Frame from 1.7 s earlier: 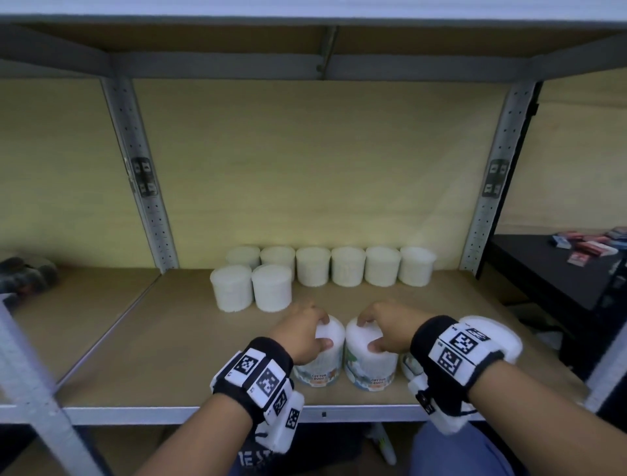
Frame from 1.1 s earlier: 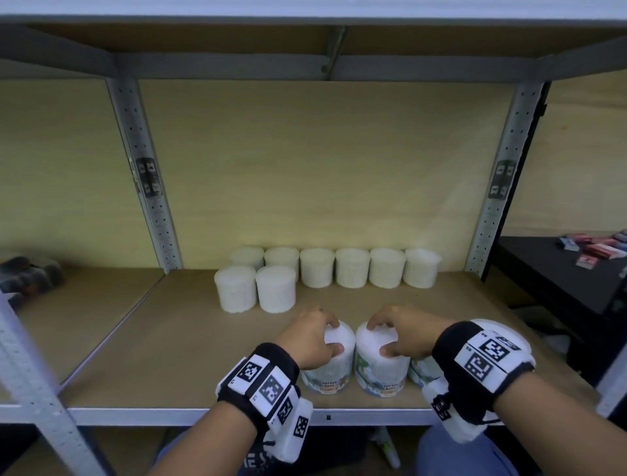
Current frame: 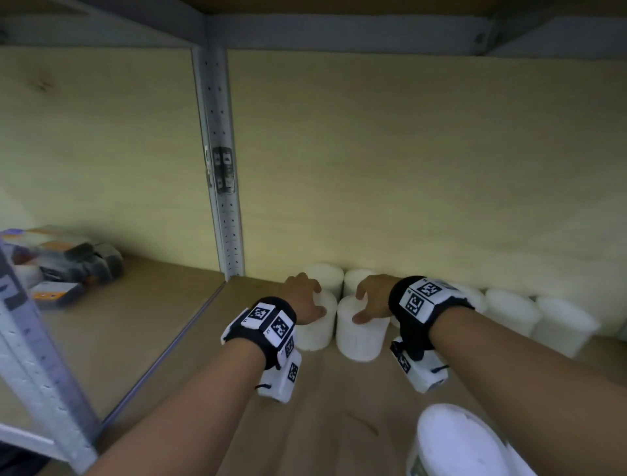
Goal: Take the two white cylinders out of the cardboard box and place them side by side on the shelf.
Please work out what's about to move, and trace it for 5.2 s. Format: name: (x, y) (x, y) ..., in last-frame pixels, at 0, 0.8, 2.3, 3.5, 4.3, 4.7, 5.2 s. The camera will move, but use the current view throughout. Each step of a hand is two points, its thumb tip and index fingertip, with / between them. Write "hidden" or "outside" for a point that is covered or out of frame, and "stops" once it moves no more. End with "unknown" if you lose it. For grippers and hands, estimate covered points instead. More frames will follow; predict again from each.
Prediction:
right hand: (351, 313)/(364, 289) (365, 325)/(353, 296) (353, 320)/(358, 292) (355, 321)/(351, 291) (357, 318)/(351, 291) (356, 325)/(355, 293) (354, 323)/(358, 296)

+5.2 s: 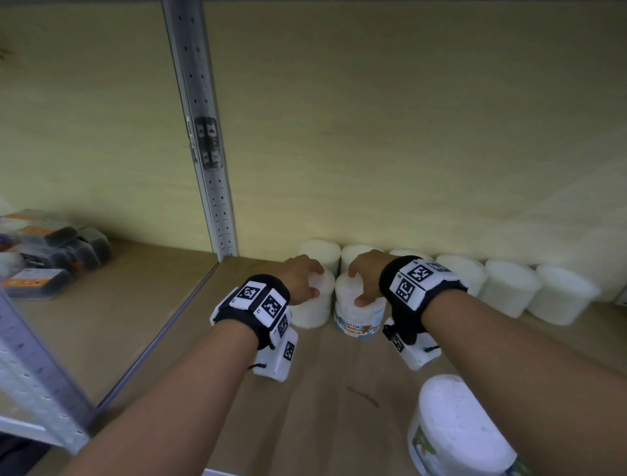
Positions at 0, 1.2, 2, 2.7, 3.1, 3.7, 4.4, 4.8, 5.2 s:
white cylindrical tub: (312, 302) (310, 302) (309, 302) (308, 303) (298, 323) (285, 373) (290, 389) (273, 374) (256, 360)
white cylindrical tub: (359, 306) (357, 308) (356, 307) (354, 322) (352, 333) (355, 408) (379, 442) (405, 452) (405, 452)
left hand: (318, 290)/(320, 267) (318, 276)/(314, 260) (319, 281)/(317, 263) (318, 288)/(320, 265) (307, 313)/(312, 286) (296, 378)/(307, 339) (319, 394)/(331, 355) (439, 347)/(434, 308) (557, 306)/(537, 277)
right hand: (351, 299)/(356, 272) (346, 311)/(352, 269) (352, 289)/(360, 263) unknown

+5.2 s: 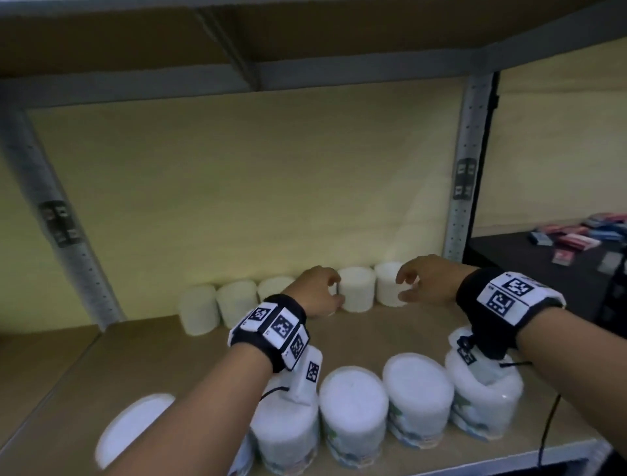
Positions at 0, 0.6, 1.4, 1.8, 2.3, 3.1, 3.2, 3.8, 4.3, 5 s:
left hand: (344, 297)/(339, 277) (367, 276)/(356, 263) (367, 280)/(357, 267) (367, 280)/(357, 268) stops
right hand: (396, 297)/(395, 283) (400, 269)/(404, 261) (389, 276)/(391, 264) (397, 279)/(391, 267) (384, 272)/(392, 260) (387, 276)/(386, 261) (392, 276)/(384, 262) (390, 276)/(388, 261) (383, 272)/(391, 260) (389, 274)/(386, 258)

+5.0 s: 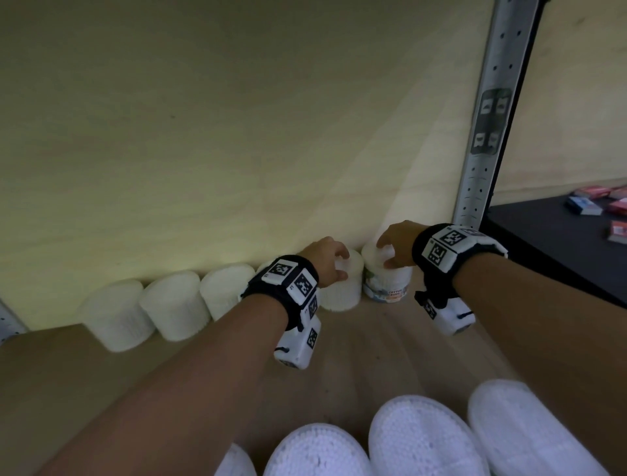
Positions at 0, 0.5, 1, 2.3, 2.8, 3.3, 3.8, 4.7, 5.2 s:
white cylindrical tub: (386, 275) (386, 274) (386, 275) (386, 274) (387, 277) (417, 321) (450, 354) (435, 344) hidden
white cylindrical tub: (341, 284) (342, 283) (342, 283) (344, 283) (344, 285) (366, 331) (403, 363) (382, 374) (382, 374)
left hand: (346, 274)/(344, 254) (352, 262)/(335, 247) (341, 271)/(344, 251) (356, 264)/(335, 250) (353, 271)/(341, 252) (378, 314)/(359, 293) (408, 373)/(390, 334) (295, 306)/(292, 279) (234, 277)/(231, 260)
right hand: (381, 260)/(378, 237) (378, 260)/(380, 238) (380, 262)/(384, 245) (379, 262)/(383, 245) (377, 270)/(384, 251) (416, 304)/(412, 277) (437, 375)/(440, 320) (368, 299)/(366, 280) (285, 269)/(293, 254)

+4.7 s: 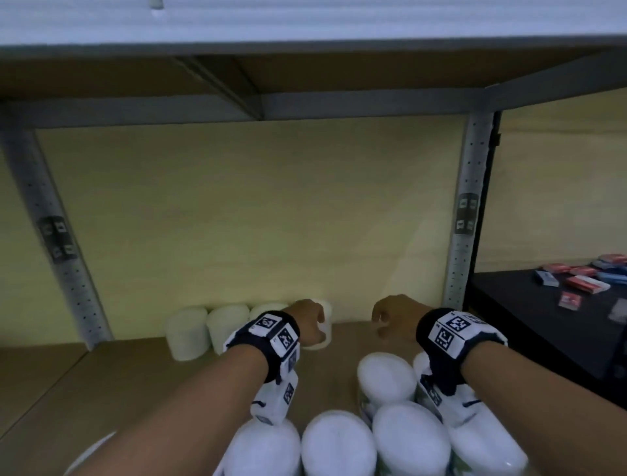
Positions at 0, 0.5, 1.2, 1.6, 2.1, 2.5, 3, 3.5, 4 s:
white cylindrical tub: (319, 326) (319, 326) (307, 324) stops
white cylindrical tub: (266, 309) (266, 309) (272, 329) stops
left hand: (324, 331)/(322, 313) (278, 310)/(275, 297) (280, 316)/(277, 302) stops
right hand: (376, 331)/(376, 319) (317, 306)/(322, 296) (302, 316)/(308, 299) (318, 313)/(303, 305) (300, 314)/(310, 294) (312, 308)/(305, 298) (304, 314)/(308, 296) (300, 311)/(312, 297) (308, 317)/(308, 298)

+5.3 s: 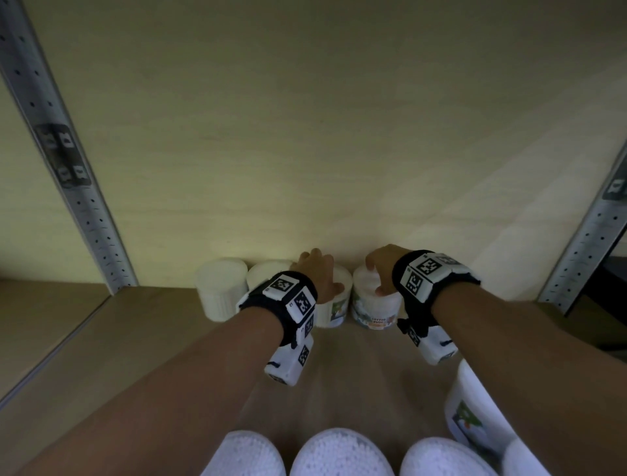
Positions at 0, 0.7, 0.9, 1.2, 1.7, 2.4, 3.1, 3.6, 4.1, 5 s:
white cylindrical tub: (376, 300) (376, 301) (376, 301) (375, 301) (382, 310) (408, 388) (422, 413) (404, 405) stops
white cylindrical tub: (332, 300) (331, 299) (331, 299) (329, 300) (333, 310) (337, 380) (341, 400) (333, 395) stops
white cylindrical tub: (264, 273) (264, 273) (264, 273) (264, 273) (264, 273) (264, 273) (264, 273) (264, 273) (264, 273) (259, 296)
left hand: (342, 284)/(327, 266) (341, 278)/(323, 261) (341, 280)/(323, 263) (332, 283)/(333, 261) (336, 295)/(340, 274) (347, 371)/(352, 336) (349, 400)/(347, 363) (276, 329)/(284, 294) (221, 283)/(221, 264) (229, 278)/(228, 260)

